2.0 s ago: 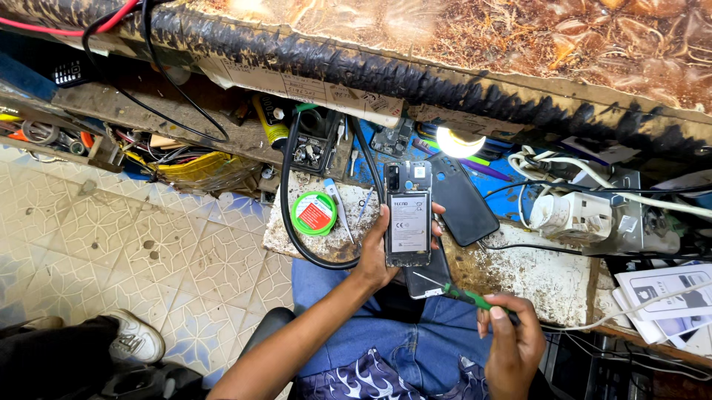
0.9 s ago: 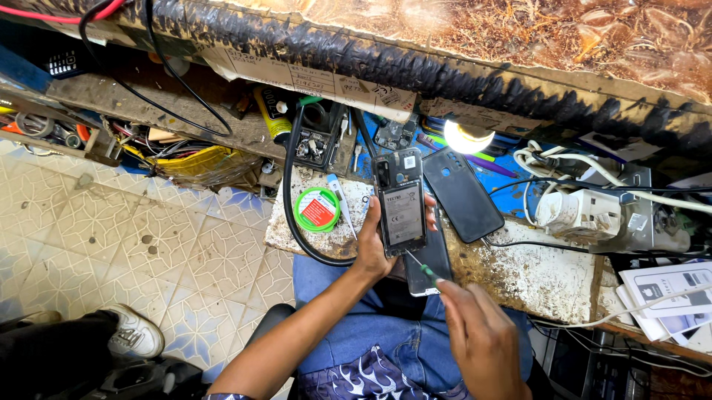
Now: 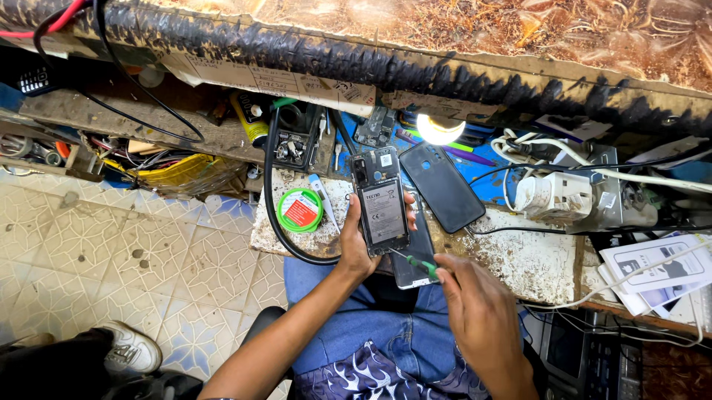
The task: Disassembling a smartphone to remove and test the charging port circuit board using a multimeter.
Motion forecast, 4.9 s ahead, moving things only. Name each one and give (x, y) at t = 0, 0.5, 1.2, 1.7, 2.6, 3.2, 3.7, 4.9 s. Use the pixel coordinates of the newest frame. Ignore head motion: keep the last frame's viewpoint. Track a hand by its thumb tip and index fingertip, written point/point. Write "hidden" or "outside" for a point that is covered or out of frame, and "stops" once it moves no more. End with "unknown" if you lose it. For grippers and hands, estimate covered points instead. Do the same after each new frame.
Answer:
green-handled screwdriver: (429, 269) (433, 273) (436, 278) (441, 271) (437, 272) (440, 267) (440, 264) (447, 264)
right hand: (441, 277)/(437, 260) (432, 285)/(435, 257) (435, 285)/(433, 272) (447, 281)/(442, 271) (436, 280)/(433, 273) (435, 279)/(438, 256) (450, 276)/(439, 253) (460, 272)/(455, 268)

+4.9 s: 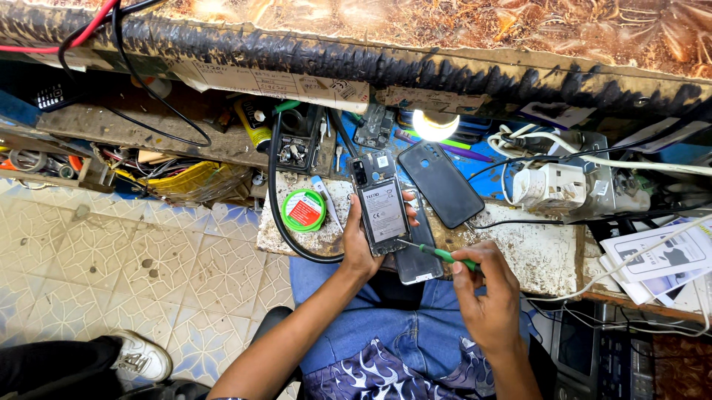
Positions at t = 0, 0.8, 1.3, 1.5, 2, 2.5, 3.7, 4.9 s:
opened smartphone with exposed battery: (380, 202) (396, 250) (398, 245) (395, 243) (392, 244) (382, 238) (367, 221) (365, 221)
green-handled screwdriver: (446, 257) (468, 249) (474, 263) (481, 302) (422, 288) (439, 273) (424, 292) (424, 291)
small green charging port circuit board: hidden hidden hidden hidden hidden (394, 280) (381, 264) (378, 264)
small black plastic board shield: (390, 247) (401, 297) (399, 292) (399, 288) (396, 287) (407, 257) (414, 245) (414, 245)
left hand: (354, 195)/(403, 191) (389, 235)/(420, 230) (387, 229)/(431, 234) (372, 225)/(429, 235) (364, 224)/(416, 224) (355, 220)/(409, 218) (338, 213)/(395, 213) (343, 219)/(393, 217)
right hand: (459, 265)/(454, 260) (478, 258)/(470, 251) (479, 268)/(478, 263) (460, 292)/(471, 288) (401, 299)/(403, 280) (421, 266)/(422, 256) (424, 294)/(425, 285) (419, 298)/(421, 284)

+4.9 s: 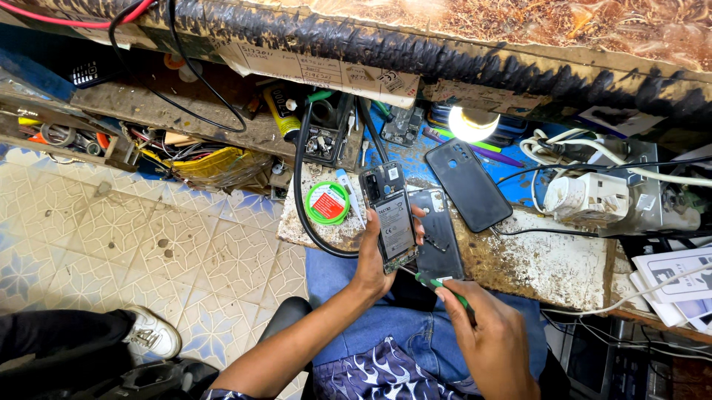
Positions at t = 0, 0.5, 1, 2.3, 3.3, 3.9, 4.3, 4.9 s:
opened smartphone with exposed battery: (392, 217) (396, 221) (396, 221) (395, 218) (404, 235) (419, 257) (411, 243) (412, 242)
green-handled screwdriver: (447, 292) (441, 295) (441, 291) (449, 285) (498, 257) (492, 268) (482, 310) (483, 309)
small green charging port circuit board: (402, 261) (404, 265) (407, 266) (405, 261) (414, 280) (422, 303) (419, 291) (419, 290)
left hand: (371, 213)/(420, 215) (377, 216)/(425, 220) (376, 213)/(426, 219) (372, 208)/(419, 211) (396, 219)/(429, 213) (415, 238)/(444, 245) (398, 226)/(438, 221) (394, 226)/(439, 219)
right hand: (442, 299)/(444, 285) (438, 308)/(441, 293) (442, 307)/(432, 296) (449, 292)/(445, 279) (507, 267)/(505, 257) (503, 276)/(499, 269) (498, 314)/(492, 311) (503, 311)/(496, 309)

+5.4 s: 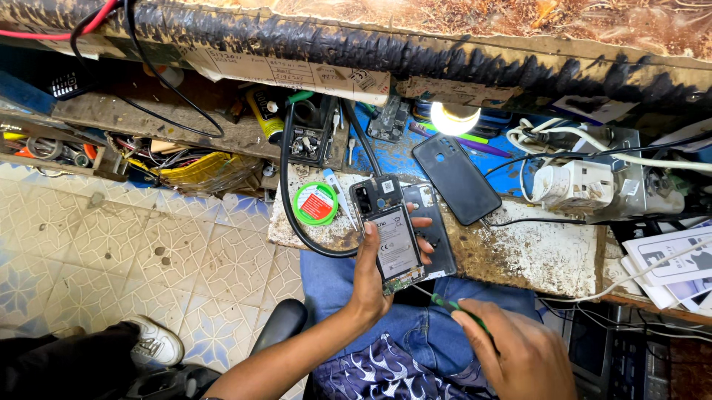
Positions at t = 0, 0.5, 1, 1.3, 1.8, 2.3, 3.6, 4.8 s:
opened smartphone with exposed battery: (389, 233) (390, 231) (387, 227) (385, 225) (387, 225) (387, 225) (412, 255) (407, 253)
green-handled screwdriver: (462, 313) (450, 301) (451, 292) (451, 289) (456, 294) (458, 288) (488, 297) (422, 315)
small green charging port circuit board: (404, 280) (402, 276) (400, 271) (399, 269) (399, 269) (401, 269) (415, 301) (404, 301)
left hand: (370, 225)/(411, 208) (374, 224)/(412, 207) (370, 218)/(409, 201) (370, 216)/(408, 201) (370, 215)/(407, 202) (370, 214)/(410, 202) (398, 234)/(437, 239) (382, 233)/(429, 236)
right hand: (459, 321)/(463, 303) (461, 314)/(449, 296) (455, 307)/(449, 288) (462, 306)/(447, 285) (451, 302)/(451, 286) (468, 302)/(455, 282) (490, 296)/(494, 293) (430, 321)/(407, 294)

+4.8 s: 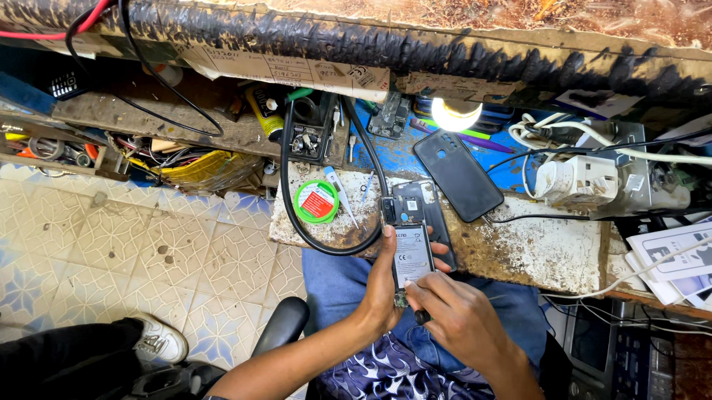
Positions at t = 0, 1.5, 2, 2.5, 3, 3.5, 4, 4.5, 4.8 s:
opened smartphone with exposed battery: (409, 250) (406, 248) (408, 247) (390, 235) (390, 236) (379, 231) (386, 234) stops
green-handled screwdriver: (425, 312) (443, 309) (446, 304) (433, 313) (444, 309) (457, 315) (488, 319) (498, 321) (506, 318)
small green charging port circuit board: (407, 299) (411, 298) (416, 298) (408, 299) (418, 296) (420, 304) (432, 306) (437, 305) (450, 310)
left hand: (385, 231)/(432, 233) (388, 232)/(430, 228) (410, 237)/(432, 226) (400, 232)/(408, 203) (395, 231)/(408, 207) (380, 226)/(391, 198) (388, 230)/(400, 203) stops
right hand: (434, 318)/(410, 292) (422, 308)/(423, 298) (428, 293)/(428, 288) (433, 301)/(415, 294) (430, 296)/(424, 289) (427, 304)/(423, 293) (449, 303)/(444, 298) (458, 304)/(451, 296) (462, 309)/(475, 286)

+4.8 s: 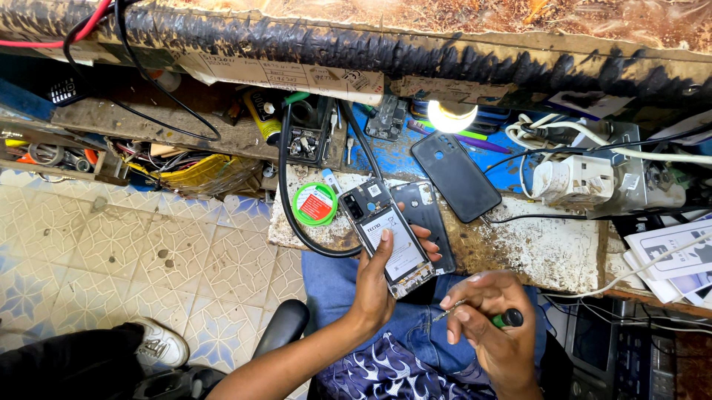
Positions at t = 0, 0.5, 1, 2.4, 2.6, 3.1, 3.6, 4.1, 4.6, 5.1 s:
opened smartphone with exposed battery: (387, 237) (387, 237) (388, 238) (404, 229) (411, 221) (412, 206) (419, 203) stops
green-handled screwdriver: (504, 319) (521, 363) (532, 392) (490, 312) (463, 307) (457, 279) (485, 283) (519, 287) (529, 218) (552, 212)
small green charging port circuit board: (448, 311) (465, 352) (463, 370) (452, 291) (433, 295) (425, 269) (456, 262) (495, 253) stops
dark gray phone back cover with white sticker: (425, 228) (425, 228) (425, 228) (425, 228) (425, 228) (429, 219) (424, 212) stops
left hand: (388, 232)/(402, 206) (388, 233)/(402, 206) (390, 234)/(404, 208) (412, 231)/(403, 217) (415, 234)/(404, 215) (412, 241)/(392, 197) (408, 247)/(403, 206) (443, 271)/(450, 255) (475, 302)/(481, 290) (483, 319)/(489, 310)
right hand: (460, 310)/(472, 287) (484, 345)/(520, 317) (491, 376)/(499, 374) (461, 302)/(463, 298) (442, 301)/(446, 304) (436, 272)/(440, 272) (462, 273)/(466, 268) (512, 287)/(510, 260) (537, 245)/(534, 218) (643, 385)/(617, 375)

